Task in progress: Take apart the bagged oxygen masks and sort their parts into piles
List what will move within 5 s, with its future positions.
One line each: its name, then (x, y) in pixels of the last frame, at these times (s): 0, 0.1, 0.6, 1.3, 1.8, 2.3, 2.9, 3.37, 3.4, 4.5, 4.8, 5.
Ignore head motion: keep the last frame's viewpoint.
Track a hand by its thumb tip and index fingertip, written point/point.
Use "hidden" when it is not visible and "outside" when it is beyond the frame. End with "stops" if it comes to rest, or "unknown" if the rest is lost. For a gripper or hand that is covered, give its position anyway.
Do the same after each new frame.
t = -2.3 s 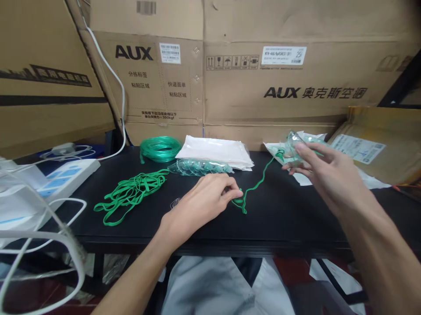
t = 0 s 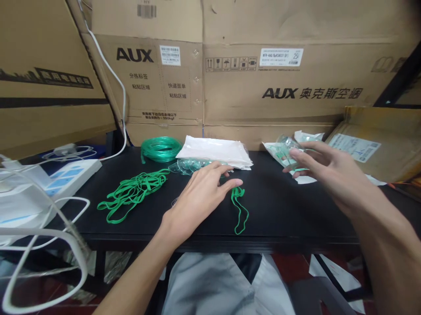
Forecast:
clear green oxygen mask: (287, 153) (276, 158) (263, 173) (245, 173) (243, 173) (236, 181) (241, 179) (235, 183) (235, 183) (243, 179) (243, 180) (241, 182)
green elastic strap: (238, 207) (235, 206) (240, 207) (232, 198) (221, 199) (195, 170) (135, 177) hidden hidden hidden hidden hidden
left hand: (240, 181)/(236, 175) (239, 183)/(229, 184) (246, 235)/(237, 233) (230, 183)/(224, 192) (238, 181)/(232, 193) (170, 138)/(168, 156) (137, 155)/(129, 166) (223, 172)/(218, 186) (231, 175)/(225, 189) (244, 173)/(239, 167) (245, 177)/(244, 180) (241, 176)/(241, 180)
right hand: (287, 150)/(287, 148) (280, 154)/(278, 155) (267, 168)/(267, 177) (252, 162)/(236, 174) (249, 162)/(224, 177) (242, 167)/(224, 179) (249, 163)/(231, 179) (229, 187)/(230, 175) (229, 187)/(230, 174) (244, 173)/(241, 171) (242, 173)/(237, 168) (242, 175)/(232, 169)

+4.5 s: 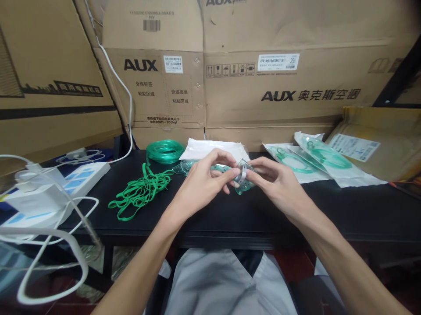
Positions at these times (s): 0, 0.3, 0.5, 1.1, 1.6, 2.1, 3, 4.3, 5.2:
clear green oxygen mask: (243, 178) (243, 179) (241, 180) (248, 184) (252, 192) (249, 184) (247, 195) (248, 192) (247, 199)
metal nose clip: (243, 172) (241, 169) (239, 168) (244, 174) (243, 172) (243, 170) (233, 192) (233, 189) (180, 203)
left hand: (243, 172)/(239, 167) (245, 176)/(244, 179) (241, 175)/(241, 179) (244, 182)/(247, 164) (247, 189)/(252, 172) (243, 177)/(245, 168) (237, 200)/(237, 189) (239, 194)/(240, 185) (186, 213)/(189, 197)
right hand: (243, 172)/(241, 170) (242, 172)/(237, 167) (242, 174)/(233, 169) (246, 173)/(242, 179) (245, 176)/(243, 182) (246, 170)/(244, 176) (244, 204)/(236, 185) (242, 196)/(241, 186) (246, 204)/(242, 188)

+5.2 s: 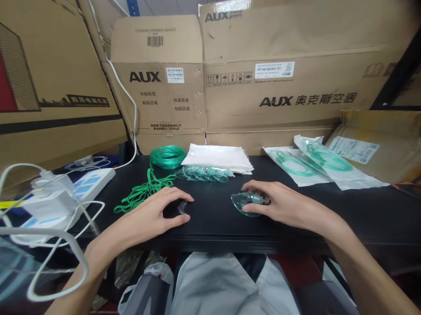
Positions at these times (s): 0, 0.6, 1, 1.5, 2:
clear green oxygen mask: (247, 202) (242, 171) (237, 177) (234, 175) (232, 175)
left hand: (189, 217)/(191, 201) (215, 169)/(216, 165) stops
right hand: (246, 207)/(242, 192) (246, 170)/(244, 165) (235, 174)/(234, 172) (229, 175)/(225, 168) (226, 175)/(222, 169)

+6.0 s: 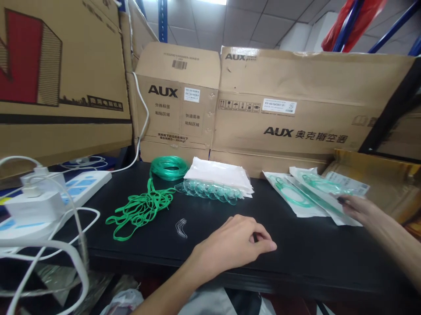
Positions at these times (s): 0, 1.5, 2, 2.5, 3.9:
white and clear packaging bag: (324, 193) (225, 173) (224, 176) (226, 177) (222, 175)
coiled green tubing: (326, 186) (338, 213) (298, 230) (296, 233) (278, 248)
clear green oxygen mask: (308, 179) (290, 209) (259, 215) (260, 213) (241, 239)
green elastic strap: hidden (306, 215) (269, 222) (269, 220) (263, 251)
left hand: (278, 246)/(275, 248) (215, 162)/(212, 159) (216, 182)/(214, 177) (223, 177)/(221, 172) (268, 241)/(254, 240)
right hand: (333, 187)/(331, 188) (372, 222)/(357, 209) (316, 228)/(310, 218) (292, 216)/(284, 206) (265, 233)/(262, 241)

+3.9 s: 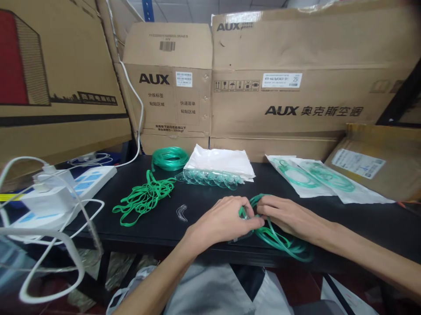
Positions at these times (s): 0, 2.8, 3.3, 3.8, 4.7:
coiled green tubing: (276, 227) (291, 202) (174, 145) (169, 154) hidden
clear green oxygen mask: (242, 220) (224, 216) (224, 216) (224, 216) (235, 191)
green elastic strap: (263, 231) (247, 216) (247, 216) (247, 216) (242, 209)
left hand: (266, 222)/(252, 221) (297, 182)/(280, 188) (179, 128)/(179, 135) (180, 131)/(176, 135) (235, 176)/(234, 191)

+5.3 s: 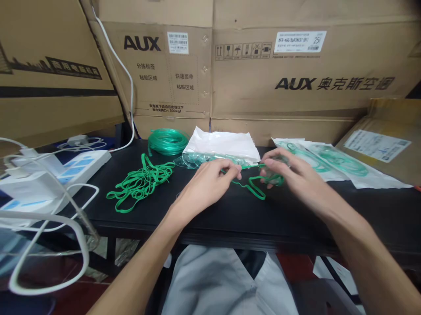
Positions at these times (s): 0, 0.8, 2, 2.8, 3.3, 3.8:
clear green oxygen mask: (273, 172) (267, 179) (274, 183) (271, 202) (289, 214) (281, 193)
green elastic strap: (253, 186) (251, 227) (249, 222) (248, 218) (247, 213) (267, 206)
left hand: (239, 166)/(239, 181) (260, 188)/(264, 195) (267, 195)/(265, 197) (238, 214)/(247, 208) (239, 198)/(239, 202) (255, 191)/(257, 194)
right hand: (265, 160)/(263, 165) (250, 174)/(253, 179) (262, 176)/(260, 178) (257, 213)/(253, 211) (273, 232)/(266, 232) (258, 197)/(256, 192)

